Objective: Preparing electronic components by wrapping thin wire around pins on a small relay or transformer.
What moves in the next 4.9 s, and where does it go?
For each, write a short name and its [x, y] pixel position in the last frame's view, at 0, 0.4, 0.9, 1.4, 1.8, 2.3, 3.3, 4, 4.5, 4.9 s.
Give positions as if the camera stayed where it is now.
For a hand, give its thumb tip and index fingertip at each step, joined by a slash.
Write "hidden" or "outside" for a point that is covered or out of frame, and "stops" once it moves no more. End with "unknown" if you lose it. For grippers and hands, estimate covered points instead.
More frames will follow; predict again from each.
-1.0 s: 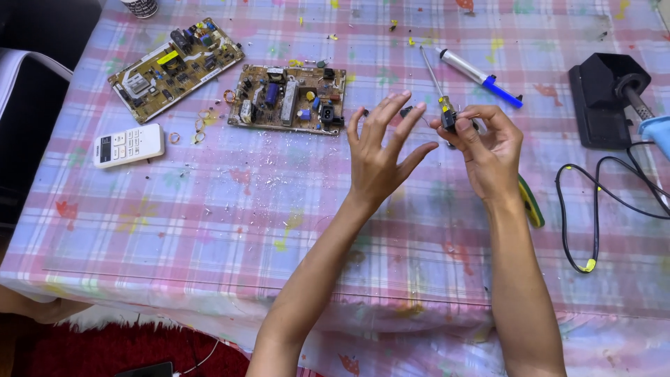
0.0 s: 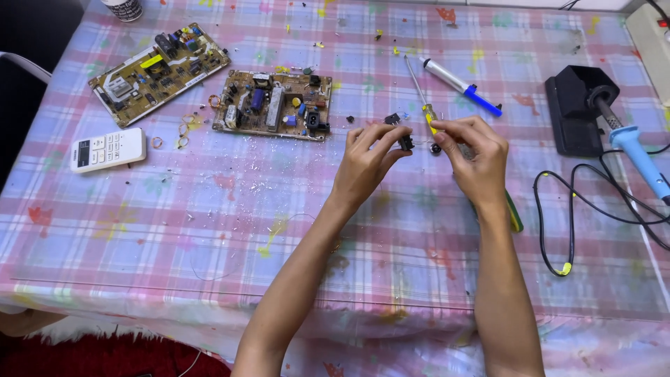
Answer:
small black transformer bobbin: [405, 141] [412, 144] [408, 141] [401, 137] [414, 120] [406, 132] [347, 95] [345, 96] [396, 135] [382, 122]
thin copper wire strand: hidden [434, 144] [442, 143] [439, 140] [483, 115] [467, 120] hidden hidden [494, 152] [481, 120]
coiled ring of copper wire: hidden [327, 264] [327, 264] [327, 264] [327, 264] [327, 264] [327, 264] [351, 154] [359, 102] [359, 102]
left hand: [409, 148]/[411, 126] [415, 153]/[416, 131] [409, 149]/[411, 128] [404, 147]/[408, 126] [414, 132]/[417, 112] [403, 143]/[407, 124] [351, 106]/[342, 90] [347, 106]/[339, 89] [392, 141]/[399, 123] [383, 133]/[383, 116]
right hand: [435, 131]/[433, 125] [457, 129]/[453, 120] [471, 127]/[470, 116] [484, 122]/[472, 134] [577, 116]/[559, 99] [578, 115]/[541, 110] [455, 165]/[438, 161] [366, 198]/[357, 155] [406, 146]/[405, 125] [587, 112]/[583, 119]

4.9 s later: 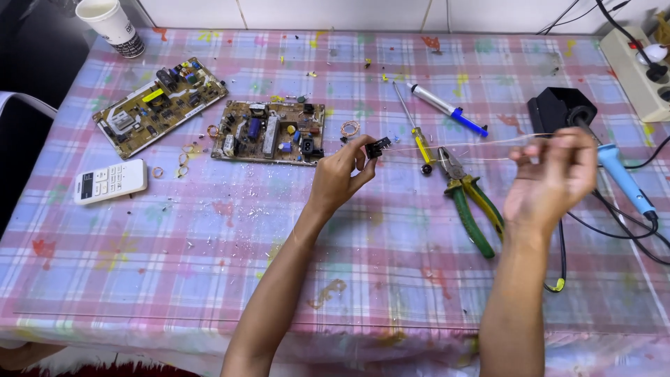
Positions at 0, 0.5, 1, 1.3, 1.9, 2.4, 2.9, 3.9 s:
small black transformer bobbin: [373, 150] [359, 144] [353, 143] [377, 164] [365, 151] [384, 155] [384, 155] [389, 172]
thin copper wire strand: [466, 145] [489, 162] [468, 162] [452, 162] [406, 163] [511, 261] stops
left hand: [373, 159]/[373, 145] [361, 152]/[357, 133] [353, 151]/[351, 134] [379, 167]/[378, 151] [363, 156]/[363, 143] [383, 161]/[384, 146] [384, 162]/[384, 146] [393, 178]/[391, 163]
right hand: [560, 140]/[557, 145] outside unknown

